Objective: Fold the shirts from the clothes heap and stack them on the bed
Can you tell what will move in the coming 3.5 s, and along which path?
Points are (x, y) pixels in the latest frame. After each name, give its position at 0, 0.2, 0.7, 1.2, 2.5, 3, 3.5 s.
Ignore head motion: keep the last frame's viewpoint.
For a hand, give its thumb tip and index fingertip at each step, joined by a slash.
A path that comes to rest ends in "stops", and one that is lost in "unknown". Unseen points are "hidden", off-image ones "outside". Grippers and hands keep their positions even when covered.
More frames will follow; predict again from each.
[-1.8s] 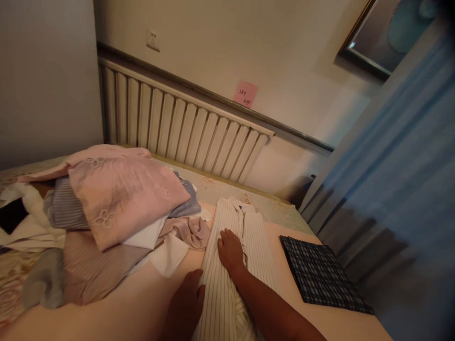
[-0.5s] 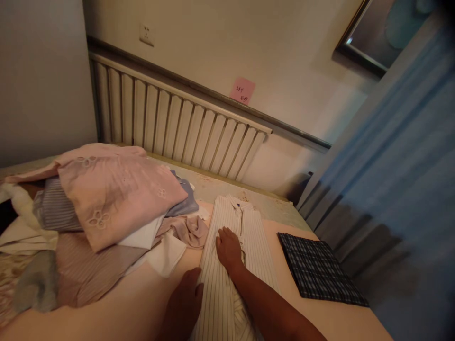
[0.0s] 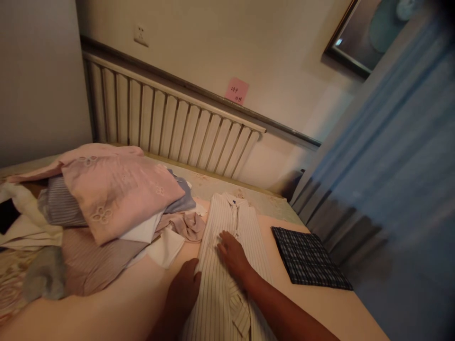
white pinstriped shirt: (230, 272) (230, 272) (230, 272) (230, 272) (230, 272) (231, 293) (236, 304)
left hand: (195, 273)/(199, 261) (195, 273)/(198, 261) (195, 280)/(197, 265) (191, 309)/(191, 285) (188, 325)/(190, 303) (188, 324)/(188, 301) outside/(183, 336)
right hand: (221, 246)/(220, 235) (238, 284)/(235, 264) (247, 307)/(243, 283) (247, 306)/(244, 285) (250, 308)/(245, 288) unknown

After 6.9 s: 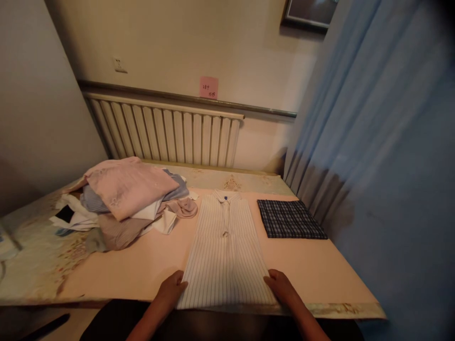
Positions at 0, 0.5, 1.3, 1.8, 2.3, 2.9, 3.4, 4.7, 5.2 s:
right hand: (266, 276)/(273, 280) (253, 241)/(253, 244) (257, 235)/(256, 240) (258, 244)/(256, 246) (268, 275)/(263, 264) (254, 262)/(251, 248) (246, 257)/(242, 247) stops

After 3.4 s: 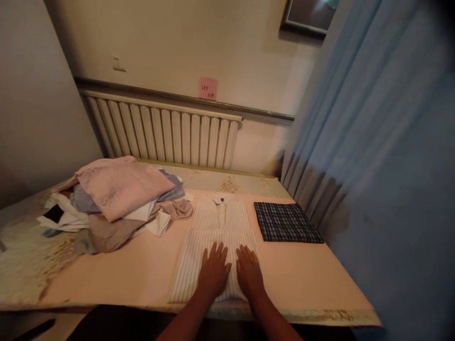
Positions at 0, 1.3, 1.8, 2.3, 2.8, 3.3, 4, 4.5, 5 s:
left hand: (227, 264)/(228, 249) (197, 255)/(196, 243) stops

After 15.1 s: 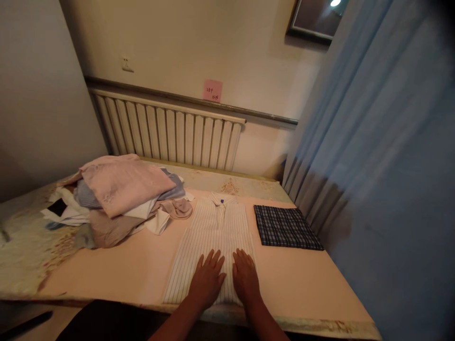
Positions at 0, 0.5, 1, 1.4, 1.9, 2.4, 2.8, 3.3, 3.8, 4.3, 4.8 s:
left hand: (222, 275)/(225, 258) (221, 274)/(225, 258) (219, 274)/(225, 259) (219, 274)/(225, 259) (218, 272)/(224, 259) (218, 272)/(224, 259) (214, 271)/(219, 254) (196, 264)/(200, 249) (183, 298)/(191, 269) (169, 295)/(181, 274) (170, 261)/(189, 249)
right hand: (238, 265)/(233, 254) (232, 266)/(229, 255) (227, 275)/(222, 263) (228, 275)/(222, 262) (224, 279)/(219, 265) (224, 285)/(220, 268) (228, 280)/(224, 265) (239, 298)/(235, 276) (251, 305)/(242, 287) (268, 299)/(250, 280) (252, 267)/(241, 258)

